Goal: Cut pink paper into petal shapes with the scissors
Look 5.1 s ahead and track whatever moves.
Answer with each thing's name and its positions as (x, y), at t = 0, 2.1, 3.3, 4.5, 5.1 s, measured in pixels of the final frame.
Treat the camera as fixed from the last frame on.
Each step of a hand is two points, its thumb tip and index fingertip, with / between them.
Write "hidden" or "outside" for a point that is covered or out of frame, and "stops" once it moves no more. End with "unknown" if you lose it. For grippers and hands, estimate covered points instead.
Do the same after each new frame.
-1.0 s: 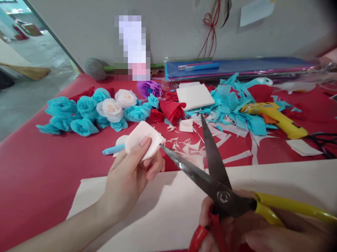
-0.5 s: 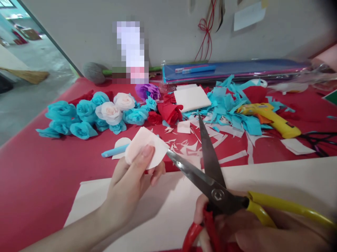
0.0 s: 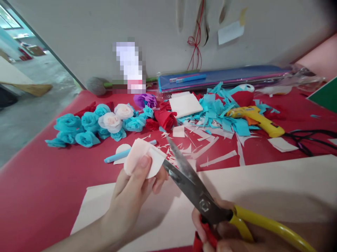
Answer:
scissors with red and yellow handles: (205, 205) hidden (210, 218) (214, 213) (210, 217)
folded pale pink paper stack: hidden (141, 173) hidden (153, 174) (162, 184)

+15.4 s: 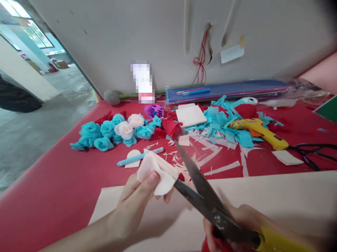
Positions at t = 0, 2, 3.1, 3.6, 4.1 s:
scissors with red and yellow handles: (220, 220) (217, 221) (227, 218) (234, 195) (239, 177)
folded pale pink paper stack: (157, 174) (167, 188) (166, 193) (158, 207) (145, 230)
left hand: (156, 170)/(166, 199) (159, 189)/(176, 207) (166, 198)/(179, 210) unknown
right hand: (231, 244)/(207, 238) (211, 251)/outside (229, 237)/(219, 249) unknown

